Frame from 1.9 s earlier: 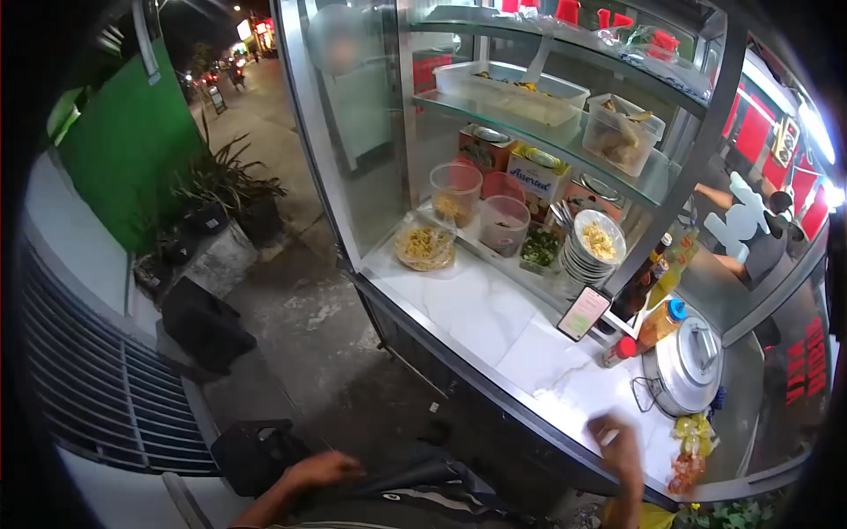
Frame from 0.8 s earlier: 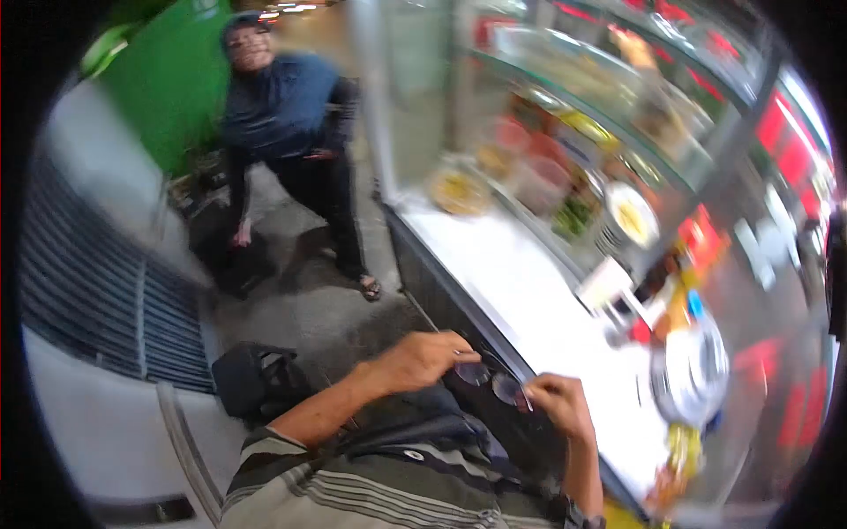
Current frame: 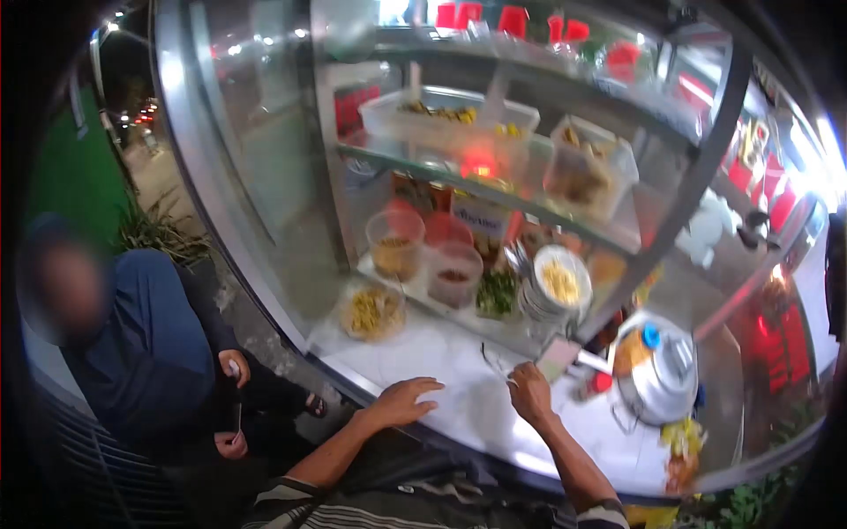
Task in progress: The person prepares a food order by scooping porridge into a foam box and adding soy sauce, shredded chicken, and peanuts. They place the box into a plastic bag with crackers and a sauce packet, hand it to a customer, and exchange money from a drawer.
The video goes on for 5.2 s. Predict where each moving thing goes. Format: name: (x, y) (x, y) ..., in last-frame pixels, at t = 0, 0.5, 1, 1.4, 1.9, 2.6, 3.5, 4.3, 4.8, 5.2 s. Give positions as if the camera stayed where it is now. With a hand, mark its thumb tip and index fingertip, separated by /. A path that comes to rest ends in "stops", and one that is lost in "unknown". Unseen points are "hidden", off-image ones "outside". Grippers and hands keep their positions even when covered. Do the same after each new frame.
white foam clamshell box: hidden (391, 24) (379, 24) (389, 12) outside (622, 433) (604, 454) stops
clear plastic liner sheet: hidden hidden hidden hidden hidden hidden (660, 68) (663, 256) (608, 467) (623, 425)
left hand: (434, 406)/(441, 386) (395, 49)/(382, 36) (394, 49)/(383, 37) (398, 40)/(388, 36) (387, 51)/(389, 39) (597, 439)/(612, 395) (658, 262)/(656, 218) (630, 80)/(624, 82) (607, 467)/(616, 449) (605, 423)/(599, 423)
right hand: (510, 383)/(510, 377) (427, 14)/(432, 8) (392, 30)/(392, 8) (406, 18)/(400, 6) outside (668, 439)/(665, 425) (680, 95)/(672, 85) (688, 323)/(693, 321) (641, 456)/(636, 460) (642, 433)/(641, 435)

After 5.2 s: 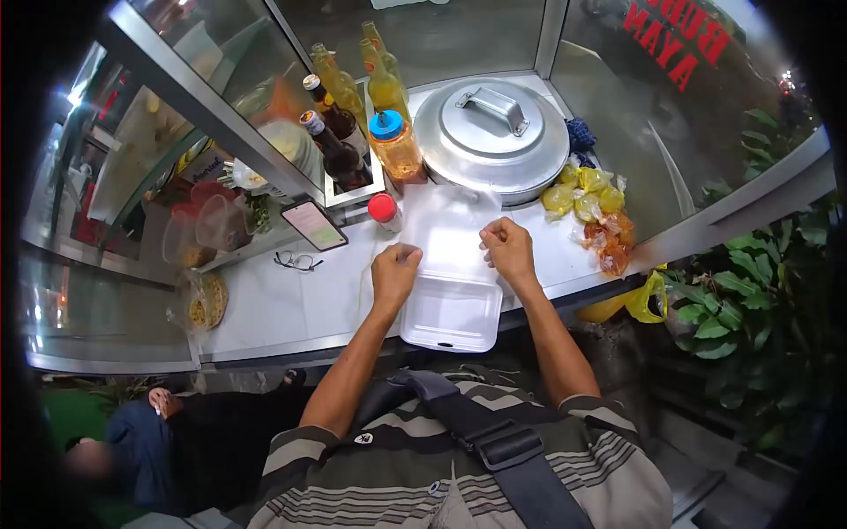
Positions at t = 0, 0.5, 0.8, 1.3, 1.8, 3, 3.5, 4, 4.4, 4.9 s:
white foam clamshell box: (451, 284) (451, 284) (451, 284) (474, 288) (471, 289) (472, 285) (471, 286) (477, 287) stops
clear plastic liner sheet: (450, 238) (464, 244) (467, 246) stops
round metal pot lid: (491, 126) (491, 126) (491, 126) (491, 126) (497, 33) (455, 29) stops
green plastic serving spoon: hidden hidden hidden hidden (493, 177) (496, 192) (457, 175) (469, 136) (494, 244) (489, 129)
left hand: (418, 251)/(416, 253) (422, 257)/(412, 241) (433, 270)/(420, 223) (439, 279)/(425, 230) (442, 275)/(430, 227) (442, 271)/(429, 224) (440, 271)/(427, 227) (445, 278)/(428, 229) (443, 278)/(427, 229) (453, 274)/(427, 230)
right hand: (483, 235)/(486, 237) (500, 235)/(508, 237) (502, 229)/(510, 229) (513, 183)/(520, 164) (490, 56)/(500, 37) (503, 207)/(504, 207) (473, 184)/(472, 183) (497, 157)/(489, 154) (527, 273)/(525, 263) (511, 140)/(507, 135)

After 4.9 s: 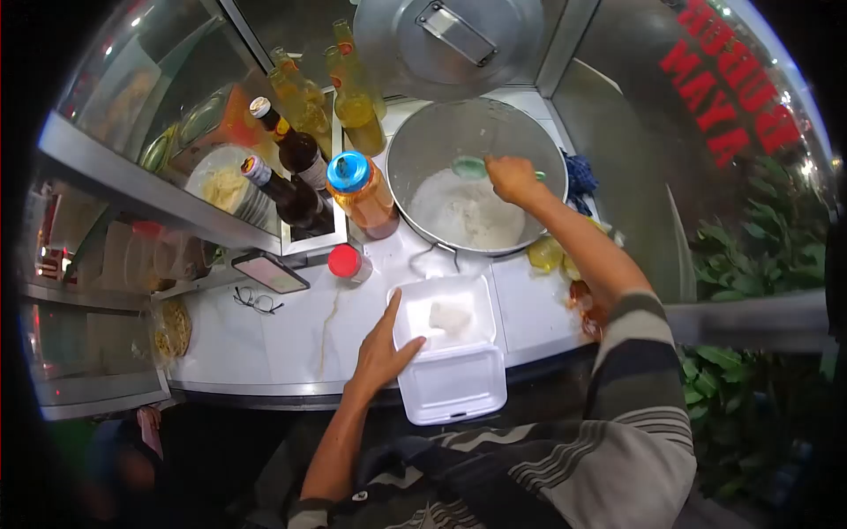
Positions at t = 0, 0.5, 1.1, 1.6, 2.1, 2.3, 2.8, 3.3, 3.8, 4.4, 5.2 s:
green plastic serving spoon: (476, 168) (447, 209) (461, 327) (503, 255) (457, 218) (447, 210) (459, 324) (490, 260) (489, 259) (489, 257) (489, 280)
left hand: (421, 341)/(394, 289) (424, 348)/(393, 292) (421, 355)/(393, 291) (422, 353)/(392, 291) (419, 350)/(388, 294) (418, 355)/(387, 295) (418, 358)/(388, 298) (416, 359)/(385, 300) (400, 308)/(387, 287) (396, 296)/(395, 294) (390, 295)/(392, 296)
right hand: (501, 176)/(497, 168) (477, 213)/(469, 215) (493, 353)/(494, 343) (543, 290)/(545, 270) (475, 245)/(476, 244) (472, 212)/(463, 213) (494, 346)/(493, 331) (536, 297)/(536, 282) (472, 245)/(471, 246) (518, 300)/(512, 282) (534, 312)/(536, 303)

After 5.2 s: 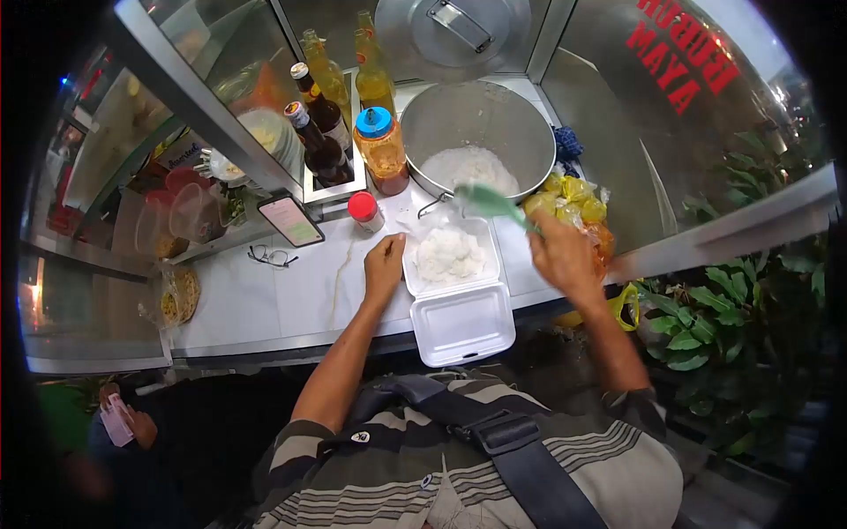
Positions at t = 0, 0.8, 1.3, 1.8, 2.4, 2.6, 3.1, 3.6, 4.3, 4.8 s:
white foam clamshell box: (457, 291) (458, 282) (458, 288) (419, 309) (355, 331) (343, 333) (328, 345) (315, 353) stops
round metal pot lid: (453, 26) (453, 26) (453, 26) (461, 24) (471, 132) stops
green plastic serving spoon: (494, 204) (467, 153) (490, 152) (477, 176) hidden hidden hidden hidden hidden hidden
dark soy sauce bottle: (322, 149) (322, 149) (322, 149) (322, 149) (322, 149) (322, 149) (303, 145) (415, 276) (413, 268) (422, 266)
left hand: (402, 238)/(403, 242) (397, 242)/(402, 239) (421, 288)/(411, 267) (381, 311)/(375, 290) (323, 330)/(318, 310) (316, 327)/(314, 306) stops
right hand: (534, 232)/(535, 225) (502, 179)/(493, 170) (527, 176)/(520, 166) (465, 46)/(472, 16) (471, 103)/(481, 82) (352, 179)/(354, 165) (284, 134)/(308, 125) (358, 301)/(358, 290) (345, 299)/(351, 286) (349, 292)/(353, 276)

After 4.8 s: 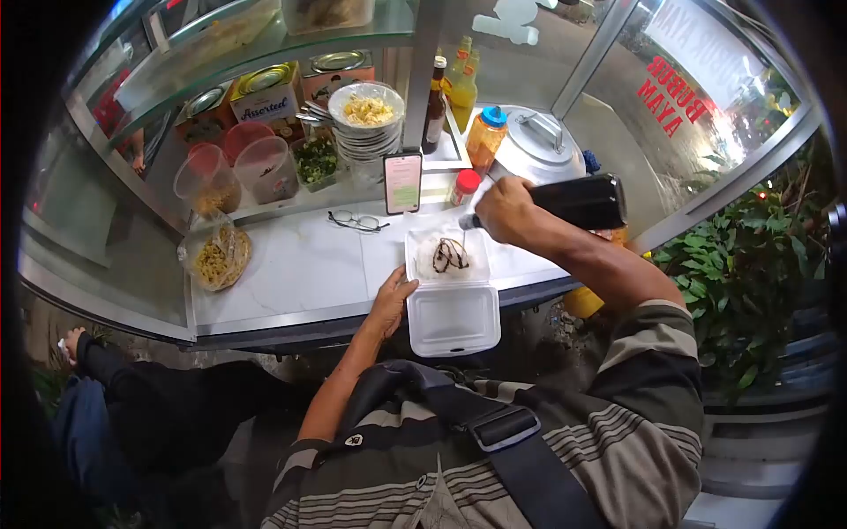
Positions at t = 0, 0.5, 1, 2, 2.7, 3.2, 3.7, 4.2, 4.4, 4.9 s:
white foam clamshell box: (450, 290) (452, 289) (452, 287) (320, 292) (309, 284) stops
dark soy sauce bottle: (559, 205) (547, 222) (498, 121) (443, 132) stops
left hand: (417, 282)/(414, 264) (417, 281)/(413, 263) (419, 277)/(420, 265) (287, 287)/(290, 274) (308, 220)/(307, 222) (351, 178)/(347, 178) (372, 218)/(375, 201) (394, 219)/(400, 202) (401, 210)/(406, 188) (402, 190)/(403, 179)
right hand: (499, 225)/(498, 215) (501, 241)/(499, 232) (489, 96)/(498, 92) (445, 139)/(464, 120) (374, 228)/(378, 227) (379, 202)/(378, 197) (365, 215)/(354, 196) (363, 189)/(355, 150) (395, 151)/(361, 158) (410, 131)/(358, 135)

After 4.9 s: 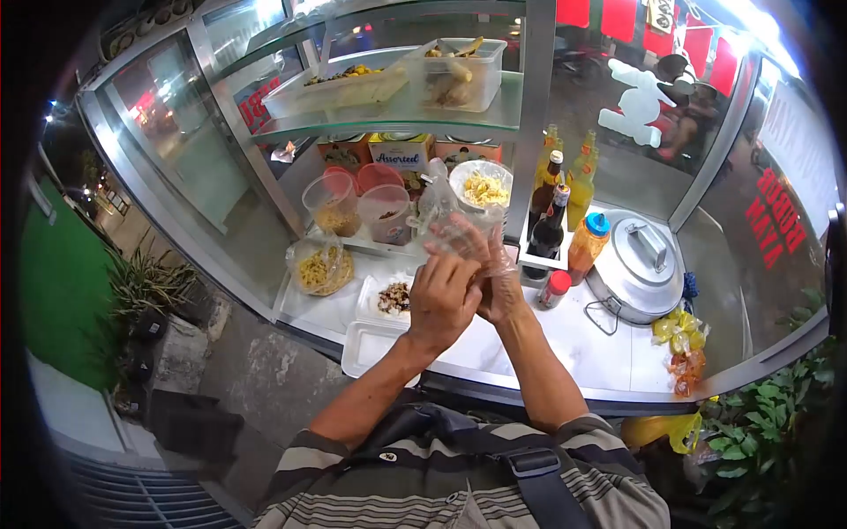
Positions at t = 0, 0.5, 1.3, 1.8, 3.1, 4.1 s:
white foam clamshell box: (384, 328) (384, 328) (377, 319) (393, 328) (402, 324) (401, 324)
pinch of shredded chicken: hidden hidden (483, 189) (504, 188) (407, 287) (402, 293)
left hand: (471, 280)/(473, 271) (453, 284)/(452, 282) (354, 298)/(355, 292) (354, 312)/(357, 308) (370, 310)/(375, 298) (370, 308)/(374, 297)
right hand: (490, 229)/(453, 219) (478, 202)/(432, 196) (483, 179)/(491, 176) (500, 183)/(505, 180) (399, 277)/(402, 275) (411, 269)/(409, 264)

